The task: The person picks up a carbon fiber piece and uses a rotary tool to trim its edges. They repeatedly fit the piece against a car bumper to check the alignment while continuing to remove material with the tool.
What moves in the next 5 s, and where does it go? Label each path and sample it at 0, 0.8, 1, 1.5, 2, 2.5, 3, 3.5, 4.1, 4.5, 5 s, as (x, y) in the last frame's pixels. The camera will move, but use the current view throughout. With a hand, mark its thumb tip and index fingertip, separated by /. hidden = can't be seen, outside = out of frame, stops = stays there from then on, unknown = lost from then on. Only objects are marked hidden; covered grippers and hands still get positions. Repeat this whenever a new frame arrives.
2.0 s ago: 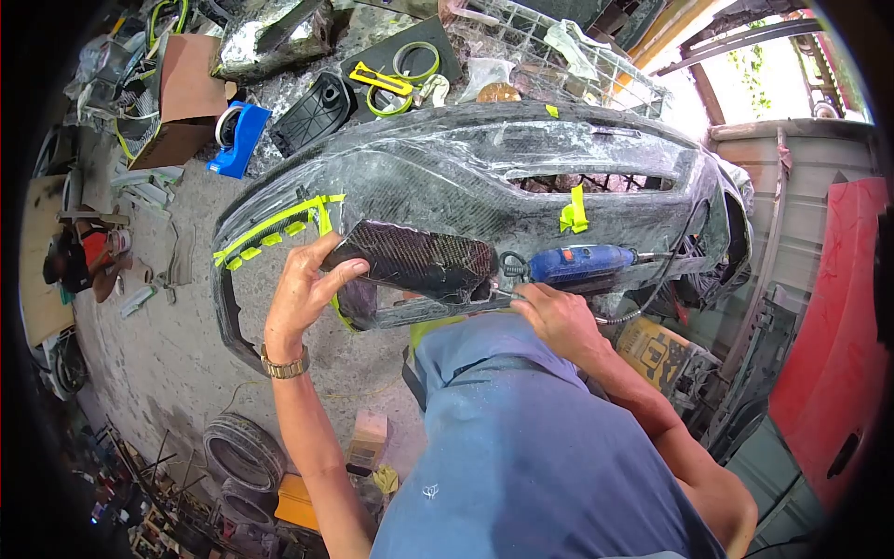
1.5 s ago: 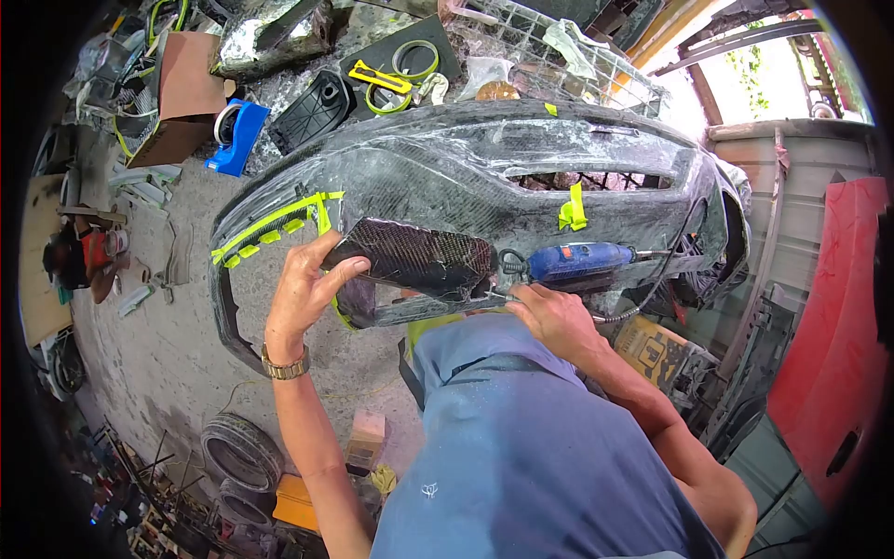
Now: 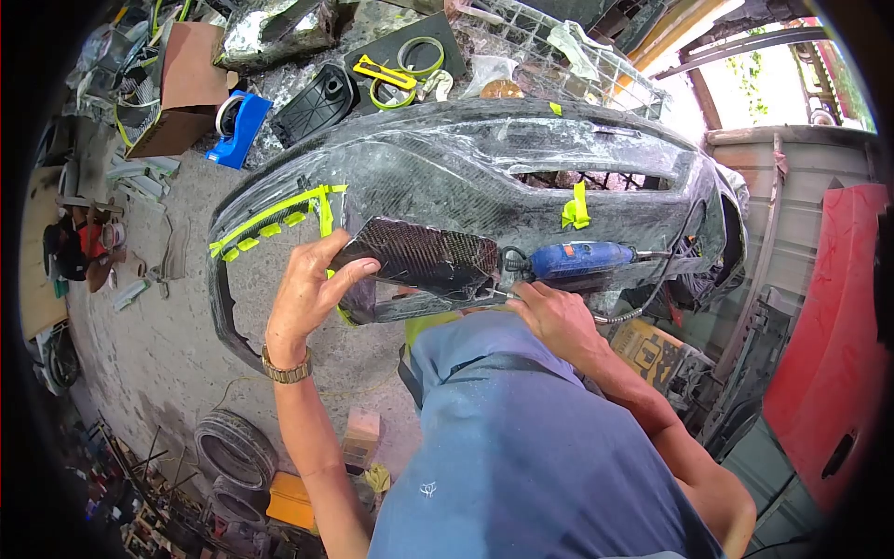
glossy black carbon fiber piece: (420, 259) (429, 259) (429, 261) (435, 268) (423, 265) (420, 263) (418, 274) (433, 288) (435, 286) (434, 274) (436, 266)
left hand: (376, 264)/(354, 258) (391, 269)/(364, 258) (393, 274)/(365, 262) (400, 286)/(367, 272) (382, 279)/(356, 269) (375, 276)/(347, 268) (375, 296)/(339, 292) (396, 323)/(358, 316) (395, 315)/(358, 309) (399, 294)/(361, 284) (401, 282)/(369, 270)

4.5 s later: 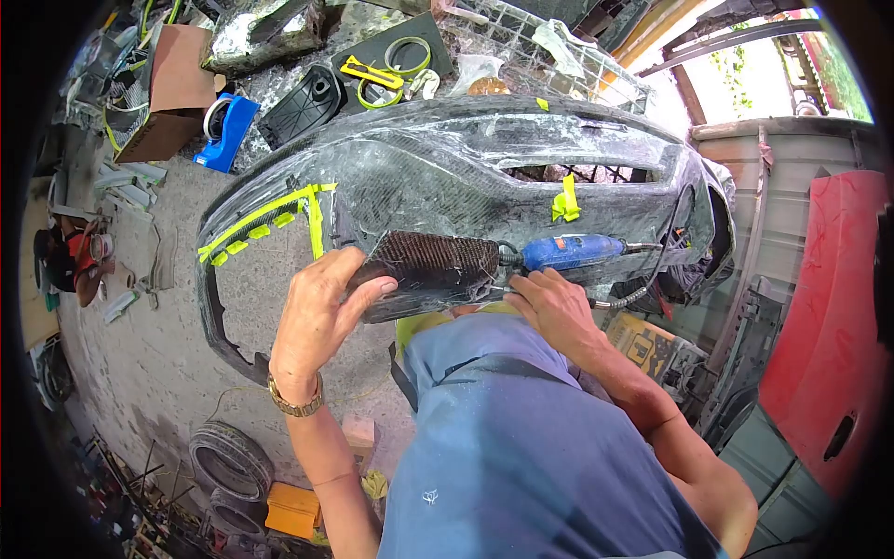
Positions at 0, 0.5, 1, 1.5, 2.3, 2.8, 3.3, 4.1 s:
glossy black carbon fiber piece: (427, 267) (429, 258) (423, 252) (424, 252) (411, 246) stops
left hand: (393, 289)/(354, 279) (394, 275)/(362, 265) (391, 265)/(358, 251) (393, 267)/(361, 249) (367, 255)/(343, 241) (369, 249)/(343, 239) (369, 255)/(342, 242) (371, 259)/(348, 240)

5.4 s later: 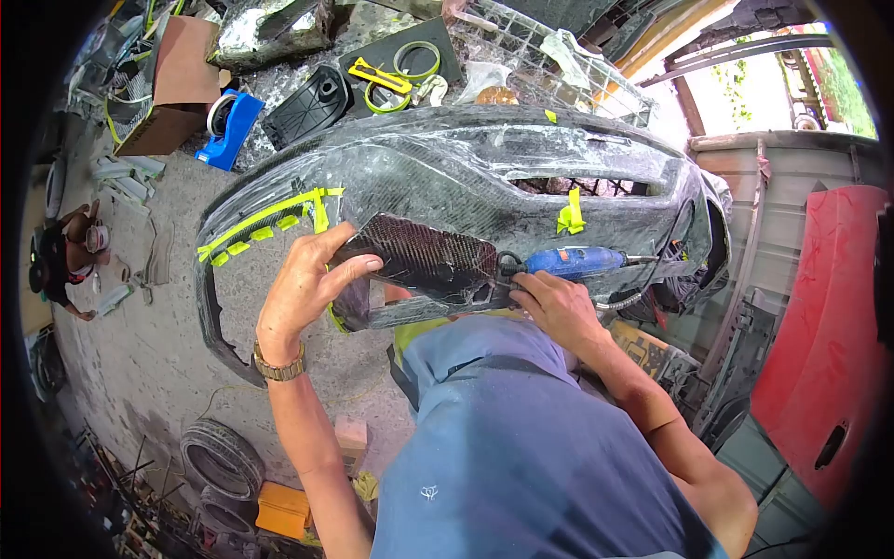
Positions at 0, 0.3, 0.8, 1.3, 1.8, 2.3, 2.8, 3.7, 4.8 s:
glossy black carbon fiber piece: (422, 259) (420, 260) (354, 294) (415, 336) (435, 324) (425, 306) (422, 325) (382, 298) (376, 269)
black rotary tool handpiece on flexible shaft: (542, 293) (540, 295) (568, 277) (565, 342) (557, 354) (569, 341) (552, 320) (572, 344) (567, 319)
left hand: (377, 265)/(354, 253) (376, 268)/(354, 256) (288, 315)/(286, 291) (311, 324)/(316, 290) (352, 286)/(396, 257) (341, 267)/(367, 229) (320, 288)/(353, 233) (283, 304)/(309, 254) (284, 298)/(302, 247)
right hand: (514, 302)/(519, 285) (514, 303)/(518, 286) (552, 277)/(550, 261) (549, 389)/(516, 364) (535, 388)/(514, 370) (546, 373)/(521, 358) (525, 345)/(532, 337) (544, 369)/(551, 303) (556, 327)/(560, 302)

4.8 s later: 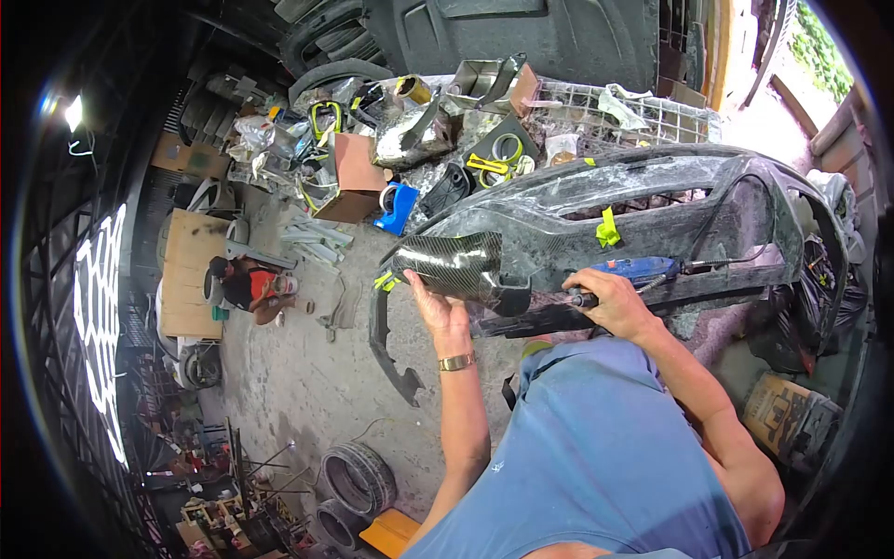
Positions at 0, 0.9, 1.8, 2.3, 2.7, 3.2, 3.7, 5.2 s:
glossy black carbon fiber piece: (458, 268) (459, 263) (503, 297) stops
black rotary tool handpiece on flexible shaft: (581, 298) (573, 278) (597, 312) (597, 318) stops
left hand: (402, 273)/(419, 255) (403, 271)/(421, 253) (454, 314)/(464, 296) stops
right hand: (575, 306)/(568, 282) (561, 291)/(564, 270) (585, 311)/(595, 312) (582, 316)/(593, 316) stops

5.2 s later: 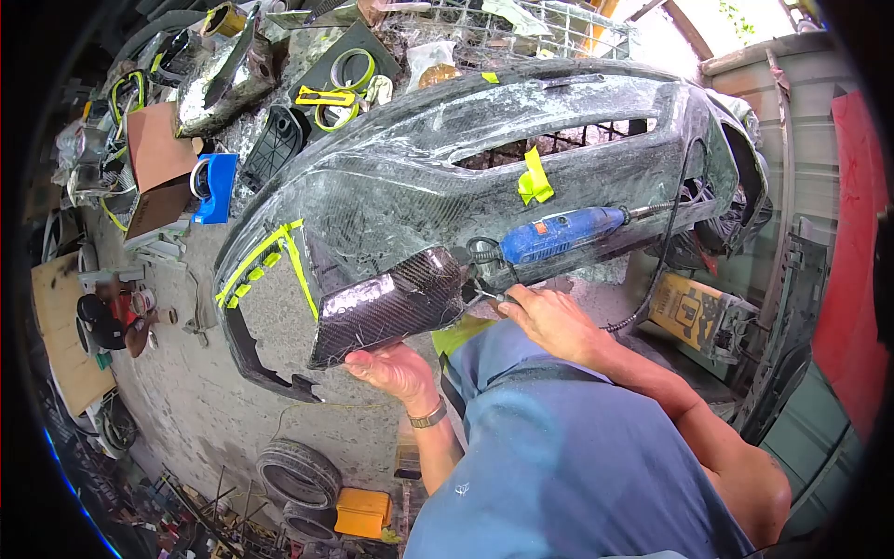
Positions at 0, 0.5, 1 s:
black rotary tool handpiece on flexible shaft: (524, 305) (522, 306) (543, 278)
left hand: (345, 363)/(337, 319) (341, 361)/(338, 318) (313, 340)/(321, 300)
right hand: (505, 308)/(519, 306) (505, 308)/(518, 306) (527, 290)/(532, 272)

